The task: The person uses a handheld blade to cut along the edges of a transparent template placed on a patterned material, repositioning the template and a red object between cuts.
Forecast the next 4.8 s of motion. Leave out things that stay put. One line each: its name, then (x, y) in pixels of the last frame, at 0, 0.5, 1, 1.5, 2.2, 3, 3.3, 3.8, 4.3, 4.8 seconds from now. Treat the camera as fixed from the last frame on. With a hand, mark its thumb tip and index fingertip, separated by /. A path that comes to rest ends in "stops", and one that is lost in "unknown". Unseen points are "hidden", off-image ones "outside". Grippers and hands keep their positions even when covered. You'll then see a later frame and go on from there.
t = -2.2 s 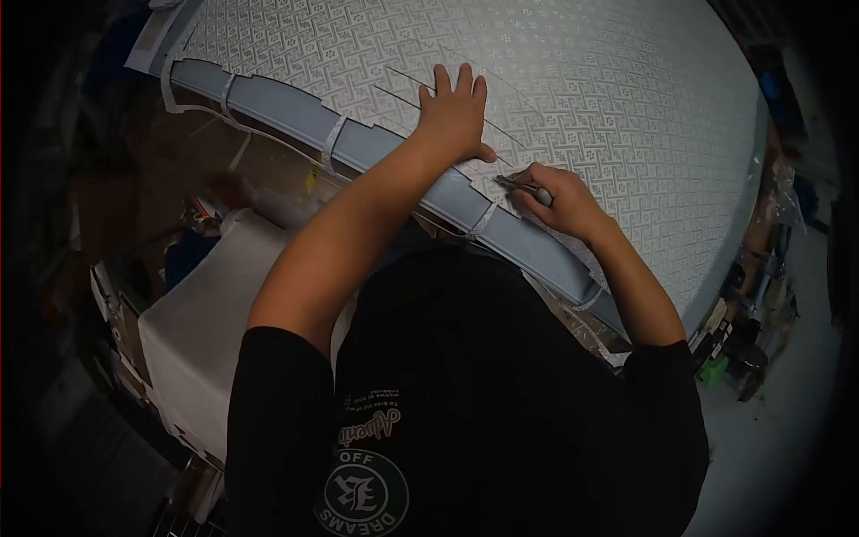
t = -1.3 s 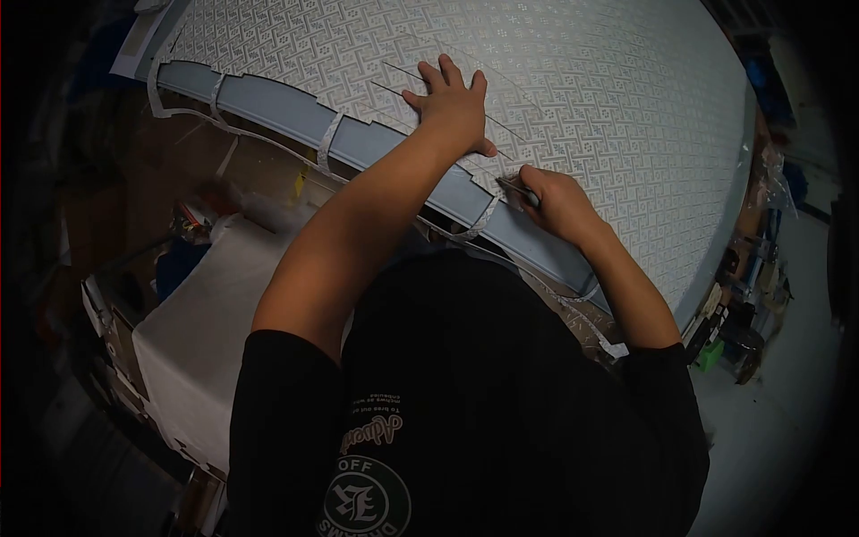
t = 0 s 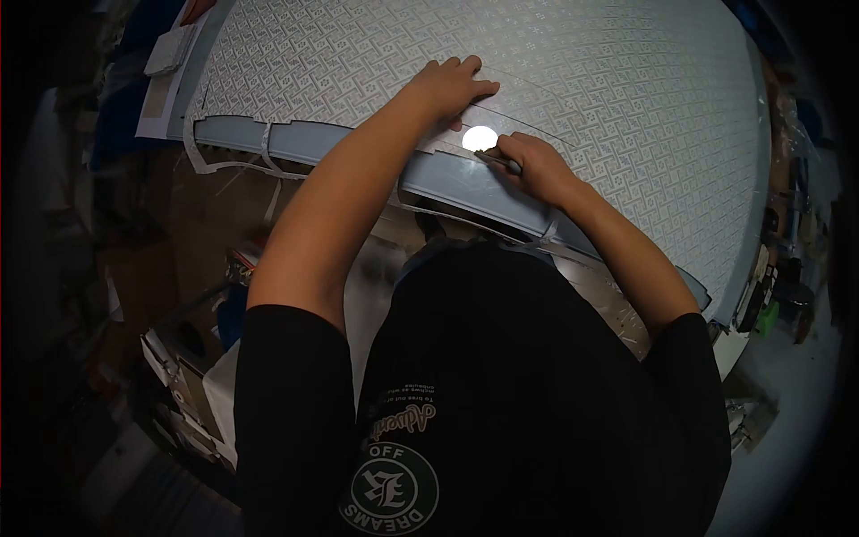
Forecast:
gray handheld cutting blade: (499, 160) (446, 141) (444, 144) (431, 157) (415, 153) (437, 76) (450, 82) (471, 72) (467, 93) (506, 96)
transparent template with two black lines: (486, 113) (488, 120) (490, 117) (501, 121) (496, 121) (499, 121) (497, 119) (498, 117) (502, 119) (516, 78)
left hand: (455, 113)/(494, 88) (459, 111)/(497, 90) (458, 118)/(498, 84) (440, 120)/(495, 89) (450, 121)/(509, 86) (470, 79)/(521, 92) (468, 75)/(517, 91) (505, 89)/(488, 76) (486, 80)/(500, 84) (437, 72)/(453, 39)
right hand: (496, 165)/(501, 158) (437, 147)/(442, 137) (437, 149)/(442, 141) (425, 158)/(429, 145) (411, 150)/(420, 150) (431, 74)/(442, 72) (442, 78)/(455, 76) (465, 71)/(477, 70) (457, 88)/(473, 85) (487, 99)/(509, 81)

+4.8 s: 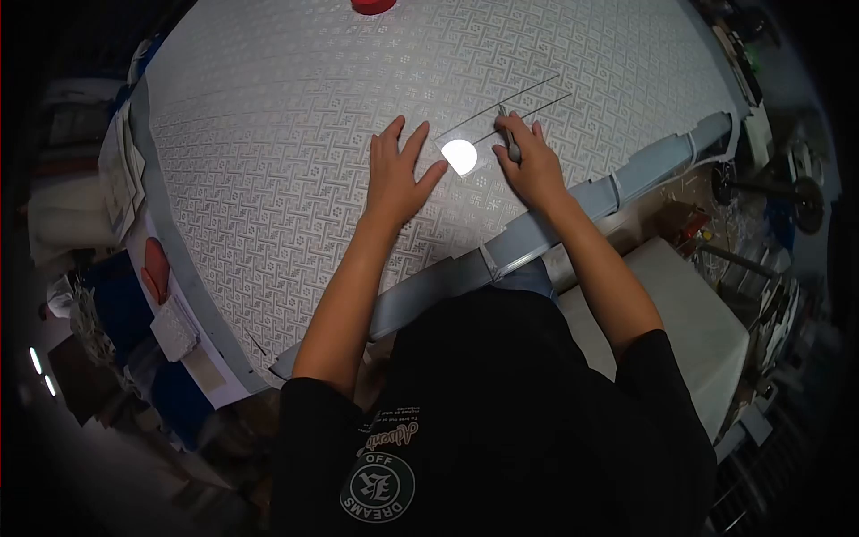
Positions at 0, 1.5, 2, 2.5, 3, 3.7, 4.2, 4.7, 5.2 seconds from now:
gray handheld cutting blade: (509, 134) (547, 56) (547, 57) (548, 58) (549, 57) (548, 57) (603, 71) (596, 80) (579, 76)
transparent template with two black lines: (501, 111) (469, 72) stops
left hand: (443, 165)/(424, 125) (445, 129)/(417, 106) stops
right hand: (497, 149)/(500, 120) (539, 84)/(542, 65) (539, 85)/(542, 64) (538, 85)/(540, 62) (537, 85)/(533, 54) (537, 85)/(542, 65) (586, 74)/(589, 62) (593, 83)/(596, 81) (573, 79)/(580, 74)

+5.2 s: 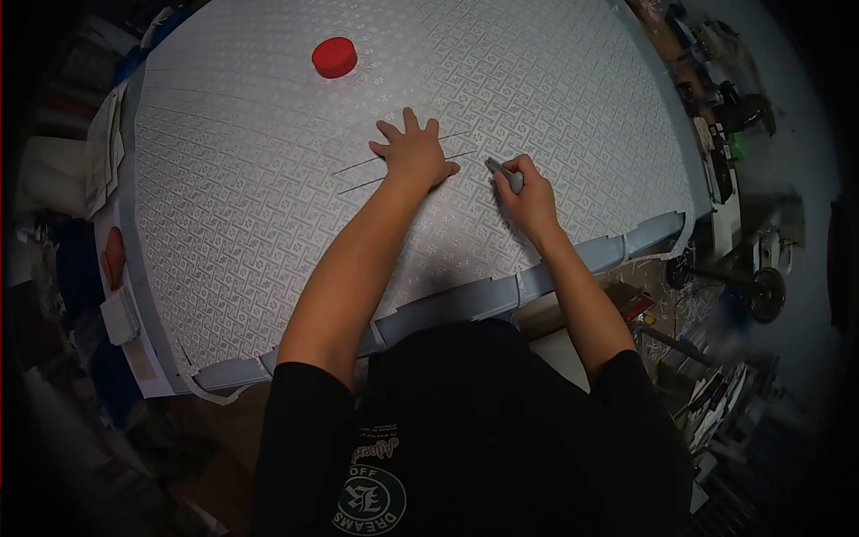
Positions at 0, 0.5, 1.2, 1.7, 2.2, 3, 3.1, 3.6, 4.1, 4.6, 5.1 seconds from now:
gray handheld cutting blade: (505, 173) (501, 177) (476, 114) (479, 107) (460, 91) (451, 103) (449, 106) (457, 103) (410, 96) (357, 116) (352, 114)
left hand: (450, 171)/(427, 125) (454, 170)/(432, 115) (452, 171)/(433, 116) (448, 172)/(435, 117) (445, 172)/(437, 114) (450, 170)/(436, 114) (451, 170)/(435, 115) (450, 169)/(418, 118) (450, 175)/(406, 123) stops
right hand: (497, 176)/(507, 170) (493, 179)/(504, 172) (468, 114)/(479, 111) (474, 109)/(482, 105) (462, 99)/(461, 91) (444, 105)/(452, 99) (440, 109)/(449, 102) (450, 108)/(456, 99) (409, 104)/(406, 94) (356, 123)/(353, 115) (352, 123)/(352, 114)

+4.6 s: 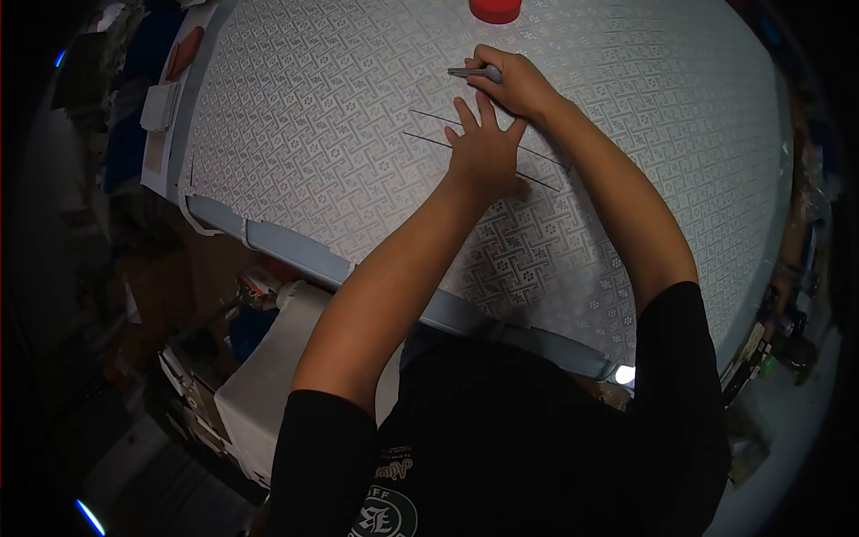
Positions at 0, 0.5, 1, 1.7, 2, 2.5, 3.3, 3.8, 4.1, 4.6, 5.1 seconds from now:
gray handheld cutting blade: (475, 72) (471, 68) (452, 66) (466, 58) (586, 186) (570, 224) (537, 210) (483, 187) (443, 173) (423, 164) (419, 172)
left hand: (523, 195)/(523, 117) (521, 194)/(521, 116) (523, 191)/(519, 119) (520, 191)/(516, 117) (522, 187)/(506, 101) (520, 187)/(507, 104) (497, 172)/(501, 109) (443, 138)/(471, 100) (433, 121)/(481, 103) (437, 112)/(481, 104) (438, 139)/(477, 110)
right hand: (469, 79)/(473, 69) (465, 77)/(471, 68) (451, 77)/(452, 64) (458, 71)/(462, 58) (582, 184)/(588, 171) (565, 234)/(570, 222) (531, 215)/(537, 208) (479, 194)/(485, 184) (439, 179)/(443, 168) (413, 167)/(416, 156) (410, 175)/(406, 164)

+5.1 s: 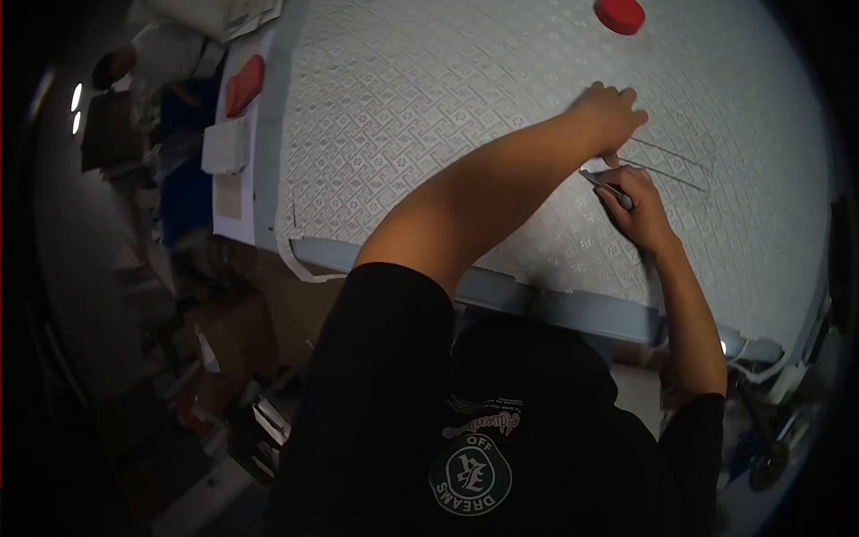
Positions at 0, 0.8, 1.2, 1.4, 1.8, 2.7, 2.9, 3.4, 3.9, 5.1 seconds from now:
gray handheld cutting blade: (608, 189) (586, 193) (588, 143) (589, 120) (586, 109) (620, 99) (620, 104) (652, 174) (729, 255) (750, 305)
transparent template with two black lines: (651, 148) (649, 149) (645, 148) (647, 148) (646, 148) (652, 150) (653, 152) (656, 153) (735, 238) (740, 282)
left hand: (607, 153)/(636, 123) (607, 151)/(648, 111) (622, 138)/(647, 111) (625, 131)/(649, 108) (628, 128)/(649, 109) (638, 116)/(653, 104) (645, 115)/(657, 104) (605, 85)/(616, 75) (593, 146)/(597, 105) (683, 289)/(686, 247)
right hand: (598, 192)/(594, 181) (582, 194)/(590, 193) (583, 144)/(591, 141) (583, 118)/(592, 113) (579, 106)/(590, 99) (615, 100)/(625, 96) (613, 99)/(623, 96) (637, 174)/(653, 161) (715, 251)/(734, 240) (732, 315)/(744, 301)

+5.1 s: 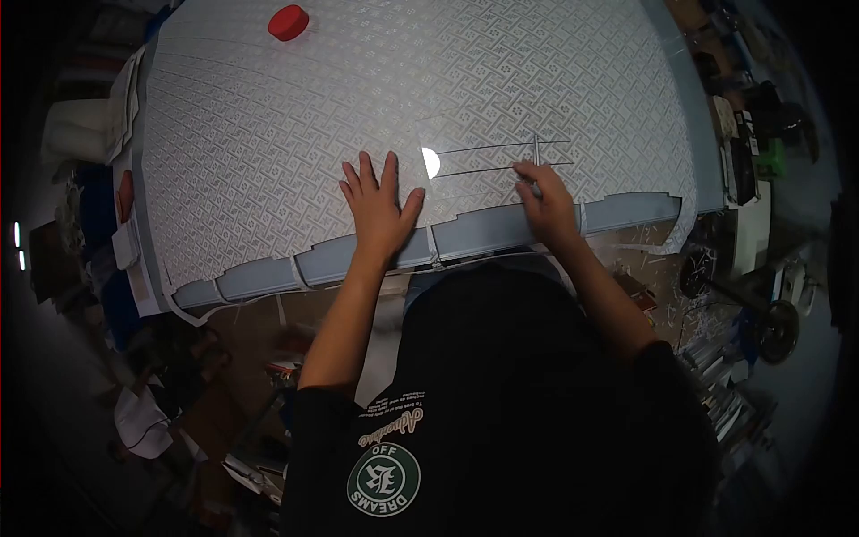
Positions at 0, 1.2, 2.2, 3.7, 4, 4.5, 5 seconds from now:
gray handheld cutting blade: (537, 162) (577, 173) (578, 174) (577, 176) (576, 176) (576, 175) (589, 189)
left hand: (420, 193)/(391, 155) (465, 206)/(447, 177) (464, 206)/(446, 177) unknown
right hand: (517, 187)/(521, 163) (543, 192)/(561, 179) (542, 193)/(563, 156) (543, 194)/(561, 182) (543, 194)/(560, 179) (543, 193)/(561, 157) (568, 188)/(581, 175)

